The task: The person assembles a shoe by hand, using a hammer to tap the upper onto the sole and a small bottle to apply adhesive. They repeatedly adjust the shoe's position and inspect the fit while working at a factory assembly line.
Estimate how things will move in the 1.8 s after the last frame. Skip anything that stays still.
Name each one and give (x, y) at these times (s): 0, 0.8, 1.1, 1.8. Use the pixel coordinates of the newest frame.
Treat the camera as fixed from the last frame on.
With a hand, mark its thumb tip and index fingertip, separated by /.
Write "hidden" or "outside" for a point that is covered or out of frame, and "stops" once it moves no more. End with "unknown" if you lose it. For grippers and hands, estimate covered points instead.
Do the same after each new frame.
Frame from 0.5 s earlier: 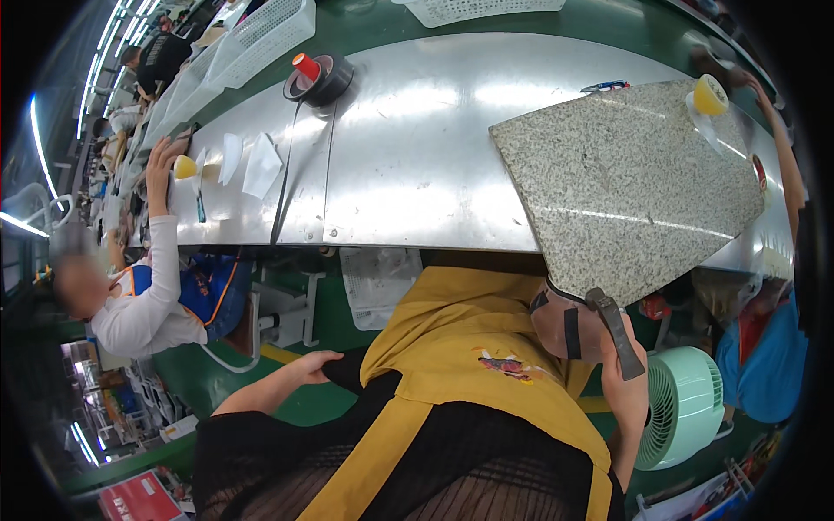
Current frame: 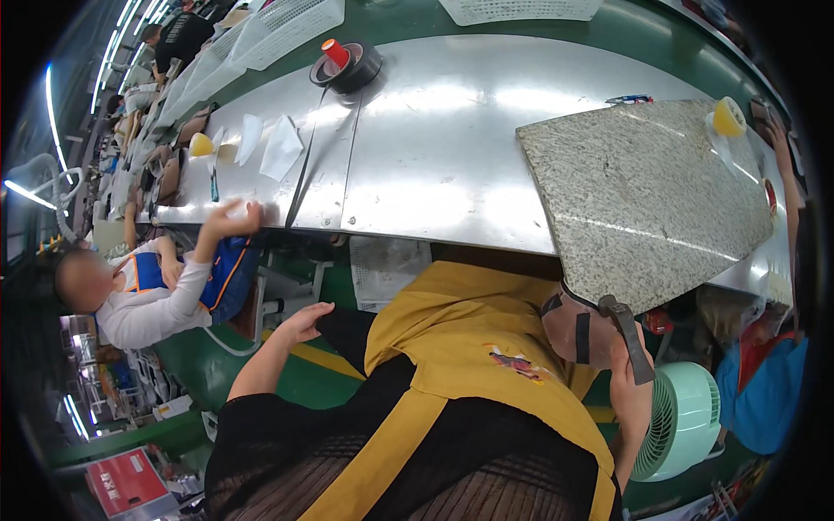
left hand: (332, 303)/(334, 309) (340, 351)/(346, 351) (346, 351)/(356, 355) (416, 380)/(426, 389)

